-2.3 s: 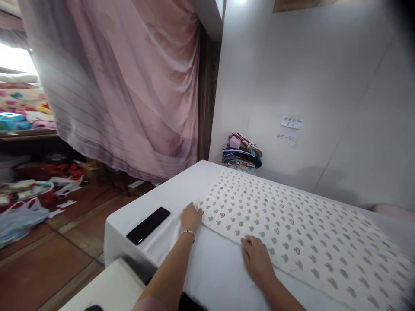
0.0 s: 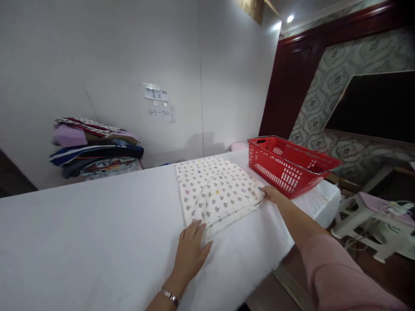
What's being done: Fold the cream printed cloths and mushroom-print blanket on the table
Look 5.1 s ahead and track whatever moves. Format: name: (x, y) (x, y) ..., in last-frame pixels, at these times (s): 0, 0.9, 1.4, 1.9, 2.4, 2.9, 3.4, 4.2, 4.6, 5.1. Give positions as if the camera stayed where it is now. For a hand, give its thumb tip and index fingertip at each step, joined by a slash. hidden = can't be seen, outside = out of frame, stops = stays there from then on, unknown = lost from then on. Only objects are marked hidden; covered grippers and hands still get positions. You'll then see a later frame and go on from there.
cream mushroom-print blanket: (217, 190) (218, 189) (216, 191) (213, 188) (215, 205) (206, 257) (192, 165) (152, 217) (158, 228) (158, 234)
left hand: (207, 241)/(205, 225) (193, 226)/(196, 224) (188, 238)/(191, 231) (160, 236)/(165, 226) (157, 272)/(160, 248) outside (70, 102)/(73, 95) (72, 305)/(70, 309) outside outside

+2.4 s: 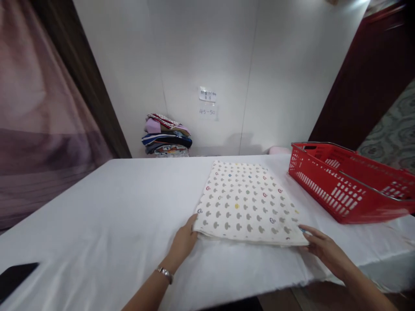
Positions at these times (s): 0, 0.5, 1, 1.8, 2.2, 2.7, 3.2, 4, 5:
cream mushroom-print blanket: (245, 197) (234, 229) (230, 156) (194, 190) (197, 200) (198, 203) (201, 203) (200, 202) (193, 196)
left hand: (193, 231)/(197, 216) (128, 243)/(135, 229) (164, 102)/(166, 97) (149, 225)/(148, 228) (140, 253)/(145, 248) (159, 250)/(162, 244) (147, 256)/(154, 248) (144, 262)/(150, 261) (168, 245)/(171, 241)

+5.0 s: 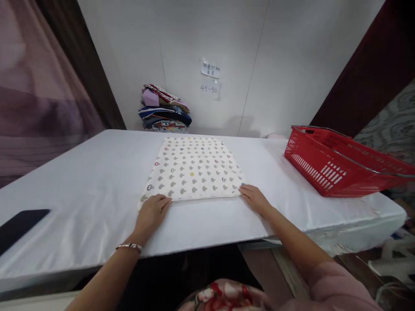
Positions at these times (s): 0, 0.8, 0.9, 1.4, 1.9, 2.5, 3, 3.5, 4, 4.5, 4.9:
left hand: (170, 202)/(172, 201) (203, 198)/(204, 197) (203, 198)/(204, 197) (204, 200)/(205, 196) (203, 197)/(203, 199) (196, 191)/(200, 190) (196, 198)/(201, 198) (194, 198)/(201, 199) (193, 201)/(199, 201) (210, 198)/(215, 196) (224, 196)/(227, 197)
right hand: (243, 195)/(237, 191) (232, 193)/(227, 192) (233, 194)/(228, 192) (232, 197)/(228, 196) (234, 194)/(231, 194) (243, 177)/(236, 172) (245, 195)/(237, 191) (246, 194)/(236, 190) (248, 198)/(242, 195) (246, 195)/(240, 191) (247, 197)/(239, 191)

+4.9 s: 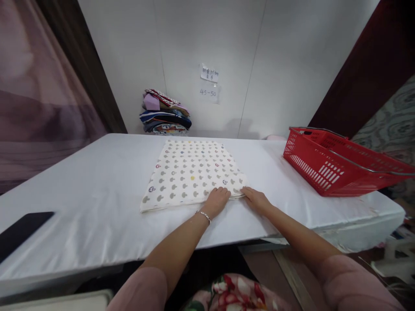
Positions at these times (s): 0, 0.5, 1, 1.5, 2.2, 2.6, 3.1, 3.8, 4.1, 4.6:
left hand: (225, 196)/(227, 198) (226, 195)/(228, 194) (236, 200)/(238, 190) (242, 195)/(243, 193) (242, 191)/(241, 194) (242, 192)/(241, 198) (237, 187)/(238, 188) (239, 198)/(243, 195) (214, 197)/(220, 198) (166, 206)/(176, 197)
right hand: (247, 198)/(239, 191) (246, 191)/(243, 193) stops

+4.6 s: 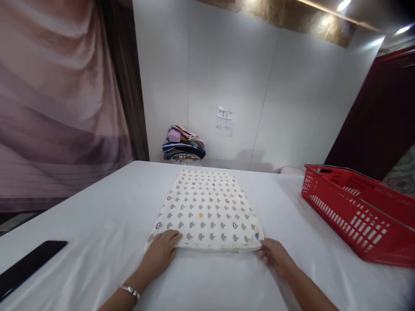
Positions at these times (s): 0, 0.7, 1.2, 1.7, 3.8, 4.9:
cream mushroom-print blanket: (205, 206) (202, 206) (200, 208) (191, 213) stops
left hand: (171, 248)/(183, 237) (243, 256)/(245, 231) (231, 245)/(241, 243) (163, 254)/(170, 244) unknown
right hand: (259, 240)/(260, 244) (254, 236)/(256, 239) (247, 231)/(239, 236) (234, 211)/(228, 215) (235, 200)/(238, 199) (239, 199)/(243, 200)

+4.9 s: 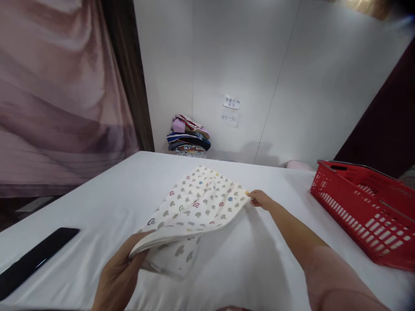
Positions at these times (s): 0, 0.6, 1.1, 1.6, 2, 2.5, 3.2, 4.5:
cream mushroom-print blanket: (198, 210) (241, 235) (233, 141) (222, 182) (221, 194) (221, 200) stops
left hand: (149, 245)/(153, 234) (131, 178)/(131, 164) (170, 85)/(171, 94) (177, 200)/(178, 197) (166, 218)/(169, 216) (168, 232)/(176, 222) (205, 226)/(209, 225) (219, 228)/(219, 231)
right hand: (245, 194)/(250, 196) (361, 178)/(357, 181) (313, 115)/(319, 114) (278, 196)/(281, 196) (278, 221)/(279, 219) (276, 226)/(275, 225) (234, 231)/(228, 226) (233, 222)/(227, 218)

